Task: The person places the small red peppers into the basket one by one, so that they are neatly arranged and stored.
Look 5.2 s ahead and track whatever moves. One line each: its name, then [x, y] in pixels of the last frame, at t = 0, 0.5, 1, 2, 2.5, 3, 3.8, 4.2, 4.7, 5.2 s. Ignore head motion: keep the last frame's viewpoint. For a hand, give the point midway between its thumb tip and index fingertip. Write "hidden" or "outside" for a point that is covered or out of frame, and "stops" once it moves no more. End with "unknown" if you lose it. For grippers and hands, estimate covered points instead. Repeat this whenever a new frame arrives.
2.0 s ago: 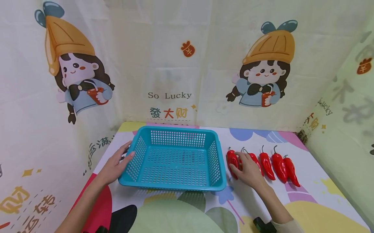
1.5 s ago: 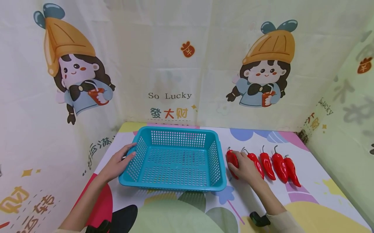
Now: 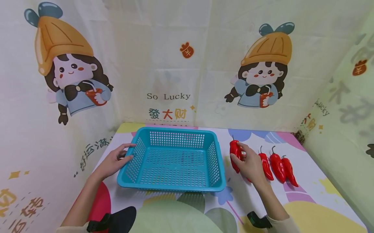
small red pepper: [236, 154] [230, 149] [215, 149] [196, 153] [184, 154] [170, 154] [160, 157] [158, 158] [155, 160] [154, 170]
right hand: [236, 152] [230, 145] [216, 146] [195, 148] [182, 149] [168, 148] [158, 149] [156, 150] [154, 153] [155, 153]

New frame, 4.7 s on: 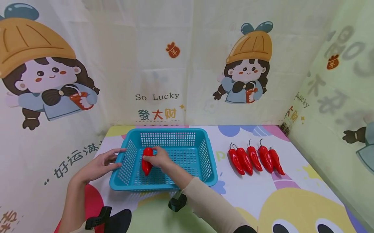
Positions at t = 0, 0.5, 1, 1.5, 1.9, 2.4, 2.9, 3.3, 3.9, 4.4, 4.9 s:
small red pepper: [147, 161] [146, 171] stops
right hand: [146, 154] [146, 153] [150, 149] [161, 147] [169, 150] [179, 151] [192, 148] [200, 144] [216, 139] [228, 138] [233, 144]

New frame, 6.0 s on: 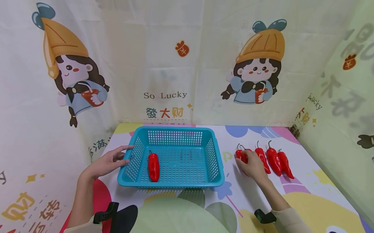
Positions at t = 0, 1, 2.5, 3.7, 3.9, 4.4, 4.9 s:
small red pepper: [241, 161] [239, 161] [235, 147] [214, 142] [208, 143] [197, 145] [189, 150]
right hand: [240, 159] [237, 160] [235, 146] [214, 143] [209, 144] [196, 147] [188, 151]

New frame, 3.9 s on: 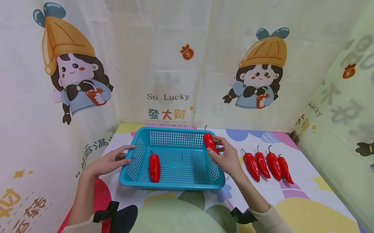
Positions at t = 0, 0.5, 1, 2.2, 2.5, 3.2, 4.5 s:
small red pepper: [210, 145] [199, 147] [191, 151] [175, 158] [173, 159] [166, 168] [168, 169]
right hand: [211, 147] [198, 149] [189, 152] [172, 157] [169, 158] [168, 162] [171, 156]

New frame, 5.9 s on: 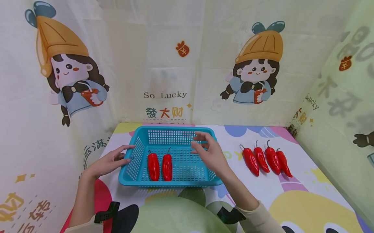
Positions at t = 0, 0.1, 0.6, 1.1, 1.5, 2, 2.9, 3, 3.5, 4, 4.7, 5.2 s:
right hand: [193, 138] [195, 138] [208, 137] [220, 139] [224, 141] [228, 142] [243, 146] [244, 147] [246, 151] [248, 155] [248, 159] [248, 160]

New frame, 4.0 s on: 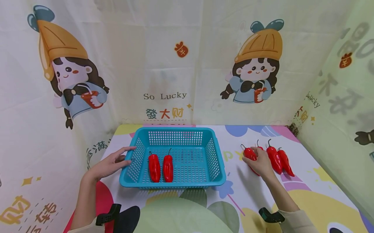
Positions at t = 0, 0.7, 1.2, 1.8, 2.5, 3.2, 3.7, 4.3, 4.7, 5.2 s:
small red pepper: [252, 161] [251, 160] [250, 160] [251, 160] [251, 155] [248, 149] [242, 147] [232, 146] [227, 145] [219, 146]
right hand: [249, 155] [250, 159] [249, 159] [250, 160] [251, 156] [249, 149] [243, 146] [233, 145] [227, 146] [220, 147]

